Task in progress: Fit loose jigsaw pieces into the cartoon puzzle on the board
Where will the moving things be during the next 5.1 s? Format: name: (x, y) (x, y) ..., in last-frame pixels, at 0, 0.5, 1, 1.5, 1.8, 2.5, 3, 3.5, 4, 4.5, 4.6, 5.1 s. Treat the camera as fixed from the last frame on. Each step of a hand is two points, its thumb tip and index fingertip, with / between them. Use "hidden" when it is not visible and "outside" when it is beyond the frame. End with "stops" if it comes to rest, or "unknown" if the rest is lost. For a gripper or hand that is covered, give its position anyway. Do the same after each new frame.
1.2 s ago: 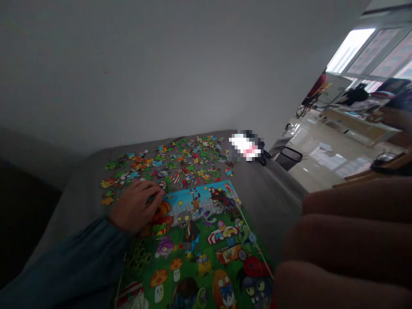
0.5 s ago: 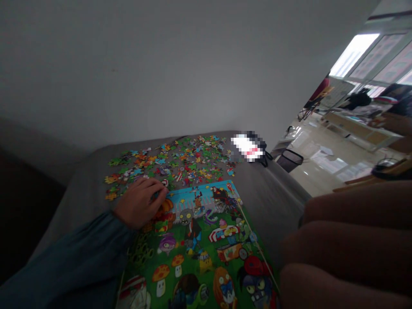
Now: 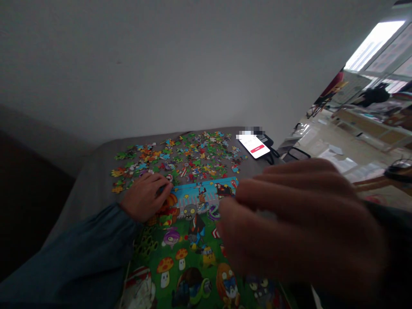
orange and yellow sunflower jigsaw piece: (118, 173) (118, 173) (118, 173) (118, 173) (118, 173) (118, 173) (118, 173) (118, 173) (118, 173) (116, 172) (117, 172) (191, 204)
left hand: (172, 185)/(171, 189) (169, 187)/(169, 188) (176, 191)/(173, 194) (161, 180)/(162, 180) (151, 175)/(153, 171) (157, 177)/(160, 174) (155, 175)/(156, 174) (164, 184)/(166, 180) (169, 189)/(171, 186) (117, 171)/(109, 167) (119, 172)/(111, 170) (179, 204)/(188, 197)

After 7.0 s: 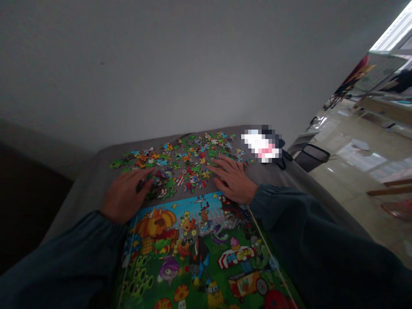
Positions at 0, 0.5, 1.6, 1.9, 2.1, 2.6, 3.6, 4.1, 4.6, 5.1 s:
yellow and gray jigsaw piece: hidden (205, 162) (199, 205) (199, 214) (198, 218) (194, 219) (191, 217) (199, 223) (200, 229) (202, 232)
green and yellow jigsaw piece: hidden hidden hidden hidden hidden hidden (192, 139) (192, 228) (184, 227) (188, 233)
left hand: (154, 180)/(157, 171) (110, 168)/(109, 162) (120, 174)/(124, 170) (120, 173)/(124, 171) (123, 177)/(130, 172) (174, 144)/(173, 140) (189, 138)/(187, 143) (184, 230)/(192, 230) (179, 241)/(186, 229) (180, 243)/(191, 232)
right hand: (215, 179)/(206, 168) (208, 174)/(202, 165) (209, 215)/(206, 213) (205, 219)/(205, 217) (205, 222)/(199, 217) (201, 223)/(194, 220) (201, 224)/(193, 217) (206, 226)/(204, 224) (208, 227)/(204, 229) (205, 235)/(201, 226)

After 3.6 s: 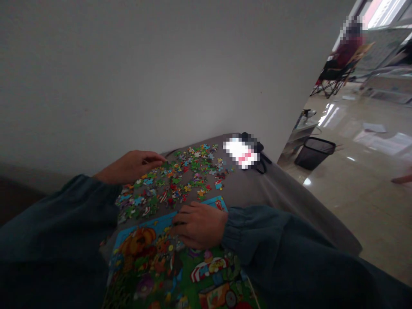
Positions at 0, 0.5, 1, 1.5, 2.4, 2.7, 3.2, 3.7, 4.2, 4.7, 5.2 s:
orange and yellow sunflower jigsaw piece: (164, 246) (164, 246) (164, 246) (164, 246) (164, 246) (164, 246) (164, 246) (164, 246) (162, 273) (166, 274) (172, 270)
yellow and gray jigsaw piece: (170, 233) (176, 239) (176, 245) (176, 248) (178, 245) (179, 244) (180, 240) (179, 238) (184, 238) (181, 251) hidden
green and yellow jigsaw piece: (164, 161) (162, 246) (160, 244) (162, 251) (162, 247) (164, 247) (165, 247) (162, 245) stops
left hand: (160, 161)/(164, 163) (159, 248)/(169, 247) (158, 258)/(166, 246) (159, 260)/(170, 248) (159, 259)/(168, 243) (161, 257)/(171, 245) (161, 259)/(171, 247) (159, 254)/(168, 245) (158, 286)/(153, 284) (163, 275)/(159, 271) (172, 283)/(162, 277)
right hand: (178, 240)/(173, 233) (182, 241)/(183, 240) (182, 243)/(181, 245) (177, 251)/(177, 242) (178, 253)/(172, 241) (179, 249)/(173, 239) (182, 239)/(174, 233) (182, 240)/(173, 230) (187, 238)/(175, 226) (184, 254)/(177, 248) (176, 269)/(171, 254)

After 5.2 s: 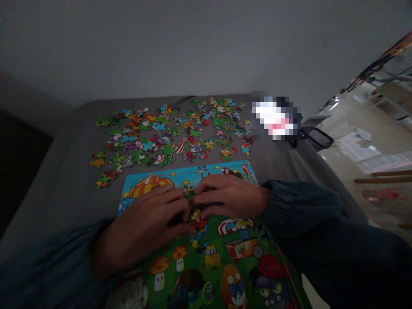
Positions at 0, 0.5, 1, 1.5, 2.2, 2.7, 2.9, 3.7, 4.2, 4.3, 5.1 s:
orange patterned jigsaw piece: hidden hidden hidden hidden hidden hidden hidden (182, 190) (178, 188) (181, 191) (194, 201)
green and yellow jigsaw piece: (189, 194) (189, 194) (188, 194) (182, 191) (177, 186) (180, 185) (186, 190) hidden hidden hidden hidden
left hand: (191, 231)/(181, 224) (192, 230)/(181, 224) (185, 206)/(180, 200) (180, 200)/(180, 187) (181, 195)/(174, 183) (180, 194)/(175, 180) (186, 200)/(184, 185) (188, 205)/(188, 182) (179, 196)/(180, 178) (179, 196)/(178, 183) (195, 208)/(192, 202)
right hand: (200, 220)/(191, 205) (202, 224)/(194, 216) (202, 224)/(196, 215) (198, 225)/(192, 210) (199, 220)/(188, 211) (199, 221)/(192, 213) (198, 204)/(195, 193) (199, 202)/(199, 199) (197, 192)/(200, 191) (200, 188)/(201, 190) (201, 213)/(187, 202)

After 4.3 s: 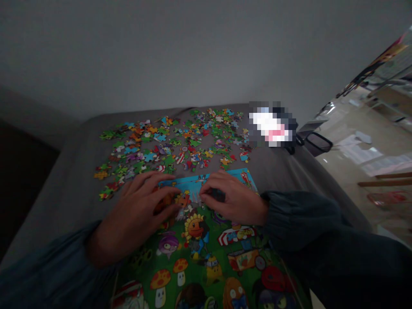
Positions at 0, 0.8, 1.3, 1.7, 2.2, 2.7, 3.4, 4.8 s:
orange and yellow sunflower jigsaw piece: (194, 227) (194, 227) (194, 227) (193, 224) (191, 225) (194, 227) (194, 224) (185, 230)
orange patterned jigsaw piece: (182, 201) (195, 211) (206, 226) (209, 221) (208, 210) (204, 223) hidden hidden
left hand: (180, 206)/(179, 193) (196, 218)/(193, 212) (192, 230)/(191, 223) (192, 230)/(200, 213) (191, 233)/(198, 208) (190, 223)/(193, 213) (185, 242)/(172, 219) (91, 171)/(90, 170)
right hand: (201, 197)/(202, 199) (202, 223)/(188, 212) (208, 223)/(208, 222) (208, 217)/(202, 214) (206, 205)/(201, 204) (203, 217)/(196, 219) (201, 234)/(195, 228) (197, 238)/(191, 231)

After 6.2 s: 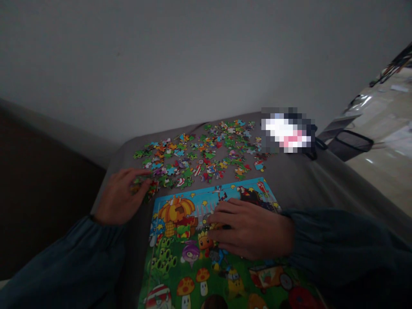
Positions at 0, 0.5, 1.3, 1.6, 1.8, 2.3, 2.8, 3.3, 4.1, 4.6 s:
pale pink and green jigsaw piece: hidden (164, 170) (190, 211) (189, 220) stops
left hand: (153, 177)/(151, 173) (164, 169)/(162, 169) (187, 209)/(194, 207) (159, 178)/(161, 170) (158, 178)/(160, 173) (164, 184)/(160, 174) (154, 179)/(151, 172) (157, 179)/(157, 176) (167, 186)/(162, 177) (168, 186)/(166, 176)
right hand: (217, 247)/(210, 239) (217, 246)/(209, 238) (216, 244)/(210, 237) (219, 241)/(214, 236) (219, 239)/(215, 235) stops

